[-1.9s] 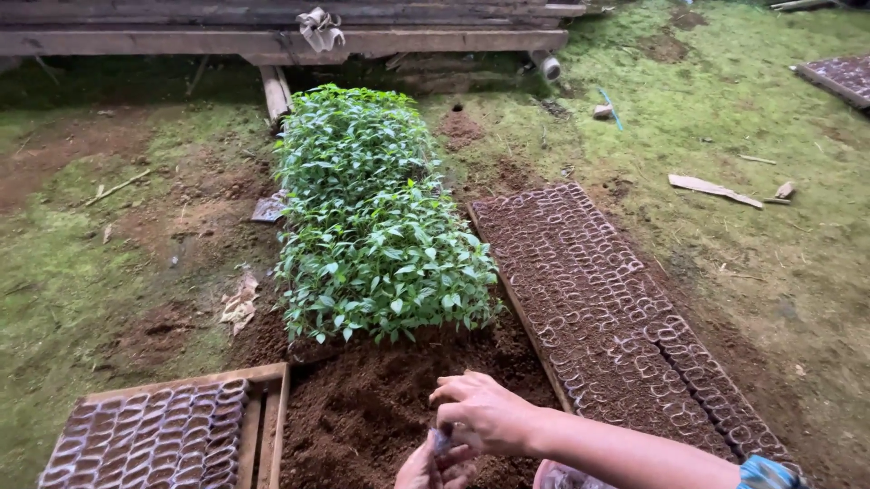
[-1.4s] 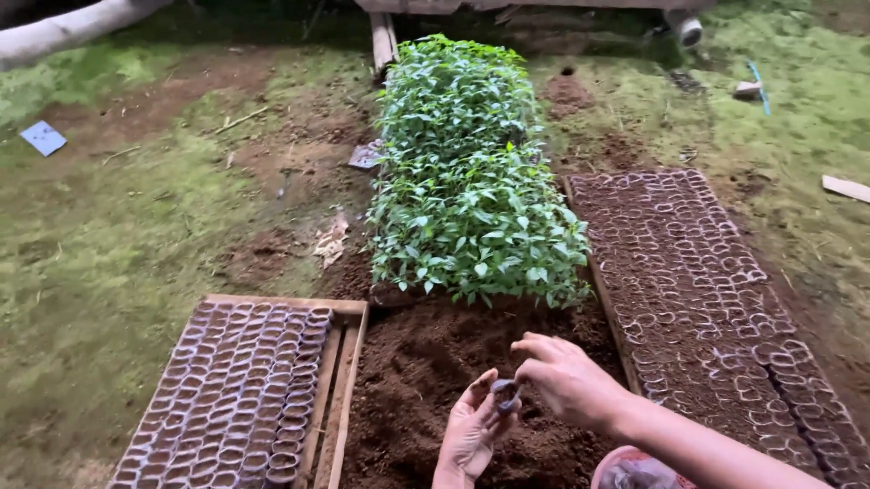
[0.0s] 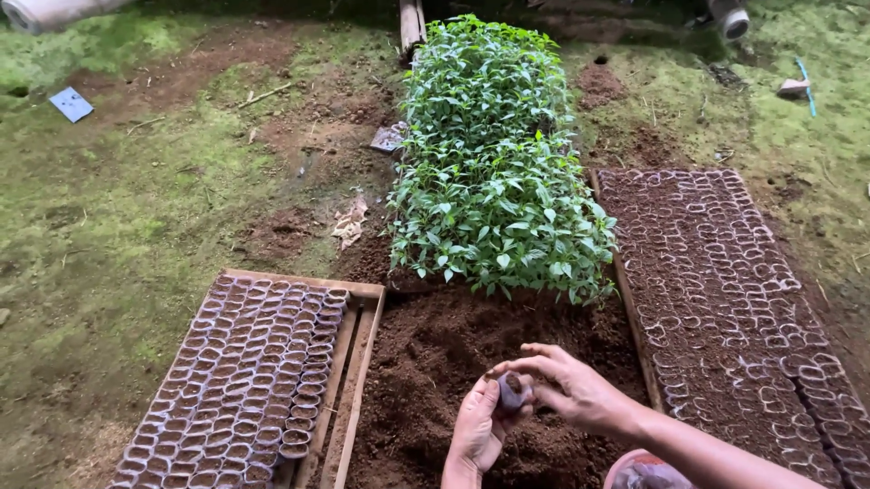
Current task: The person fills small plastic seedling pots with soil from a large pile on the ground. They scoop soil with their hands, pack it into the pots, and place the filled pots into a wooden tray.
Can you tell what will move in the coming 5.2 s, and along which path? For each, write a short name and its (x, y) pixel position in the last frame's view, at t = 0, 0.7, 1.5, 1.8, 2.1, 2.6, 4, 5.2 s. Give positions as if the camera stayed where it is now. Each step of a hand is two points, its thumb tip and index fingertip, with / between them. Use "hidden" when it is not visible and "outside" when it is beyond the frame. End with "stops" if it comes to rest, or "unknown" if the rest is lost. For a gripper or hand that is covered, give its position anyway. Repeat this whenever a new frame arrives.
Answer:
small translucent plastic seedling pot: (511, 393) (511, 382) (491, 387) (488, 402) (507, 392) (502, 396) (496, 398) (508, 389)
left hand: (497, 382)/(507, 368) (522, 411)/(521, 375) (511, 386)/(505, 376) (506, 404)/(501, 387) (524, 398)/(519, 378) (517, 406)/(511, 377) (510, 404)/(509, 383) (518, 397)/(519, 373)
right hand: (530, 389)/(509, 368) (516, 385)/(516, 384) (516, 413)/(503, 392) (524, 453)/(504, 425) (536, 398)/(525, 402) (556, 371)/(541, 363) (512, 406)/(505, 393) (563, 347)/(554, 356)

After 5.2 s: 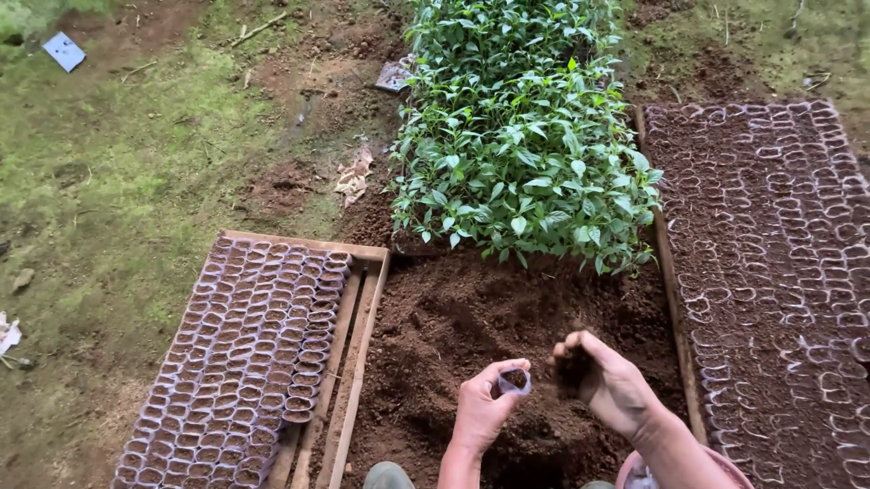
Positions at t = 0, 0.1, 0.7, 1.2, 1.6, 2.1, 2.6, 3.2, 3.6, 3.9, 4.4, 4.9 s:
left hand: (525, 391)/(528, 364) (532, 391)/(533, 367) (538, 399)/(533, 378) (533, 392)/(530, 365) (531, 404)/(534, 363) (505, 377)/(518, 355) (512, 382)/(524, 371) (514, 392)/(505, 360) (524, 380)/(520, 358) (523, 380)/(517, 347) (525, 393)/(524, 361) (536, 403)/(534, 387)
right hand: (583, 336)/(571, 345) (582, 329)/(571, 339) (553, 330)/(545, 346) (547, 388)/(523, 375) (533, 394)/(521, 389) (531, 394)/(517, 371) (534, 399)/(510, 377) (537, 427)/(524, 388) (548, 418)/(534, 410) (565, 369)/(551, 357) (590, 334)/(573, 343) (565, 323)/(546, 353)

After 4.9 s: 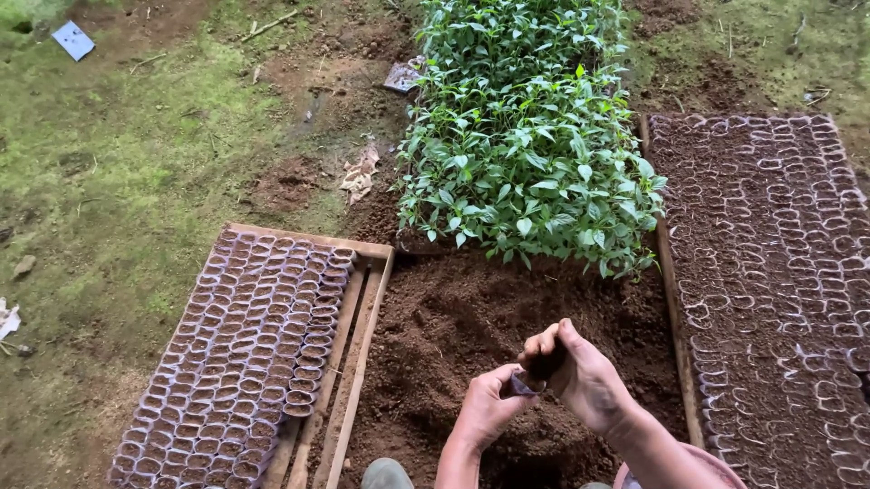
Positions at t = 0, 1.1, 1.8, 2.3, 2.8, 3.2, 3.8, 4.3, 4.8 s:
small translucent plastic seedling pot: (522, 386) (521, 382) (514, 382) (507, 396) (508, 398) (520, 395) (531, 396) (548, 422) (526, 430)
left hand: (538, 400)/(536, 384) (540, 399)/(538, 368) (528, 398)/(533, 371) (511, 375)/(530, 372) (498, 395)/(522, 376) (527, 400)/(523, 386) (560, 418)/(555, 381) (578, 452)/(575, 413) (554, 464)/(556, 415)
right hand: (569, 321)/(550, 350) (561, 392)/(522, 377) (535, 387)/(519, 378) (528, 397)/(513, 394) (564, 392)/(545, 362) (571, 440)/(559, 410) (611, 315)/(577, 338) (567, 388)/(528, 401) (595, 443)/(520, 432)

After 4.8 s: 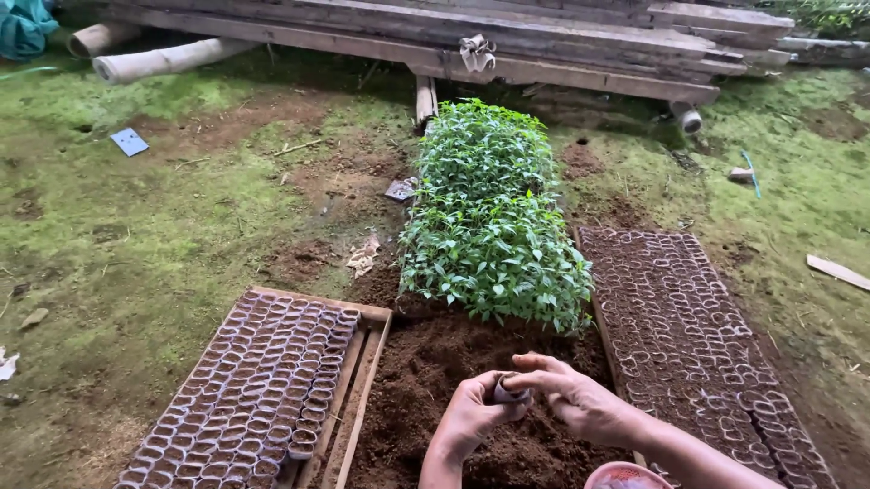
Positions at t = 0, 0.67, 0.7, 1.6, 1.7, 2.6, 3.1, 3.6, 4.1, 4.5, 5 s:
small translucent plastic seedling pot: (510, 390) (507, 391) (507, 390) (490, 390) (487, 383) (470, 385) (481, 391) (476, 388) (478, 387) (478, 392) (475, 384)
left hand: (529, 408)/(528, 379) (525, 408)/(521, 379) (525, 407)/(521, 379) (506, 397)/(507, 381) (500, 386)/(499, 373) (485, 391)/(483, 375) (497, 397)/(495, 383) (493, 391)/(490, 379) (494, 390)/(497, 377) (493, 391)/(495, 383) (477, 397)/(489, 370)
right hand: (554, 398)/(506, 390) (558, 395)/(505, 362) (559, 394)/(505, 363) (542, 401)/(488, 384) (538, 375)/(491, 360) (523, 423)/(515, 425) (493, 368)/(480, 369) (511, 380)/(474, 376) (519, 383)/(479, 365) (522, 392)/(478, 377) (527, 396)/(477, 376)

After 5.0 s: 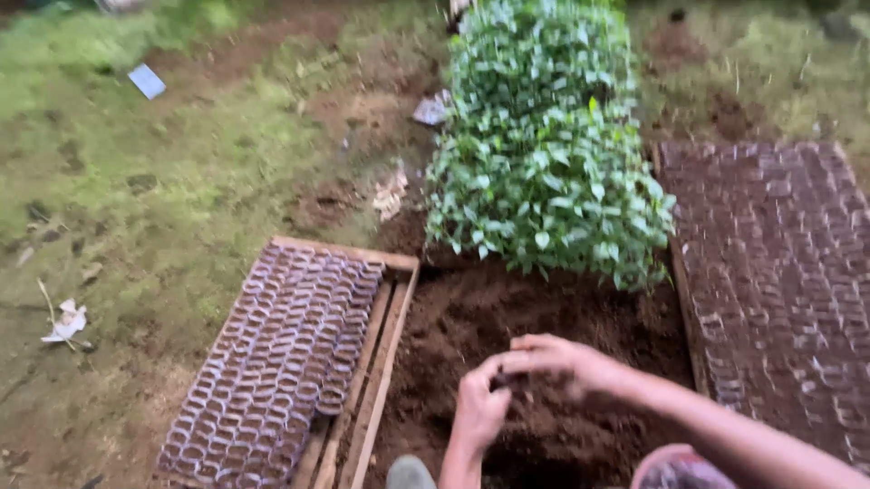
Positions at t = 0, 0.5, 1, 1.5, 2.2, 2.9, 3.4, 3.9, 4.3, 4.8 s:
small translucent plastic seedling pot: (506, 376) (501, 372) (515, 383) (517, 386) (519, 382) (518, 396) (521, 395) (513, 385) (517, 387) (529, 406)
left hand: (509, 392)/(525, 359) (514, 379)/(511, 351) (525, 389)/(527, 365) (532, 392)/(531, 372) (535, 382)/(533, 359) (514, 376)/(530, 364) (513, 390)/(528, 366) (505, 386)/(507, 361) (510, 391)/(513, 367) (527, 406)/(525, 380)
right hand: (574, 388)/(512, 360) (575, 414)/(565, 402) (547, 352)/(541, 350) (565, 366)/(508, 357) (545, 372)/(516, 357) (528, 391)/(528, 391) (532, 382)/(536, 377) (549, 380)/(507, 353) (535, 372)/(522, 366) (531, 389)/(535, 390)

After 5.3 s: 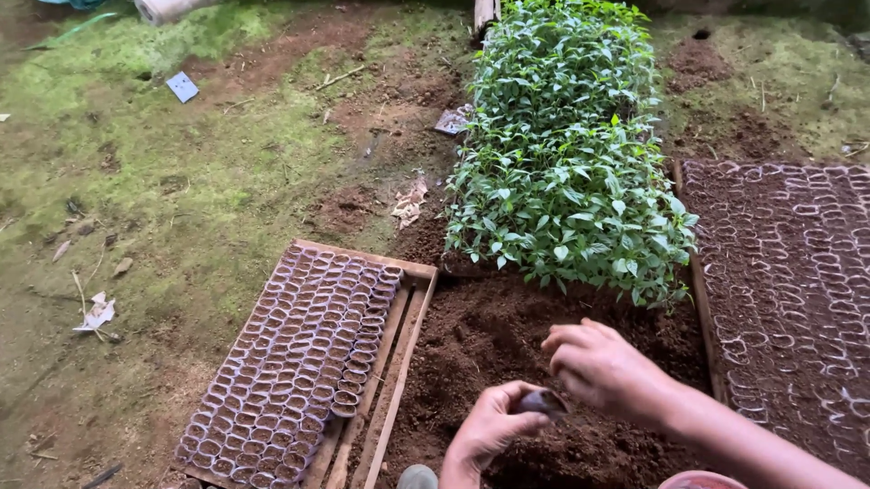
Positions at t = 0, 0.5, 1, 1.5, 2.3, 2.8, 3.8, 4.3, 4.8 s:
small translucent plastic seedling pot: (542, 405) (519, 381) (523, 386) (527, 395) (533, 393) (531, 405) (527, 385) (543, 381) (555, 395)
left hand: (551, 421)/(550, 398) (530, 393)/(524, 369) (537, 400)/(537, 376) (543, 407)/(540, 386) (543, 400)/(543, 383) (542, 402)/(542, 395) (528, 384)/(529, 369) (534, 383)/(539, 364) (566, 407)/(559, 378)
right hand: (558, 376)/(555, 372) (577, 442)/(580, 418) (571, 387)/(568, 388) (548, 386)/(509, 372) (588, 393)/(523, 367) (592, 415)/(517, 383) (564, 388)/(543, 359) (556, 373)/(548, 364) (549, 384)/(544, 379)

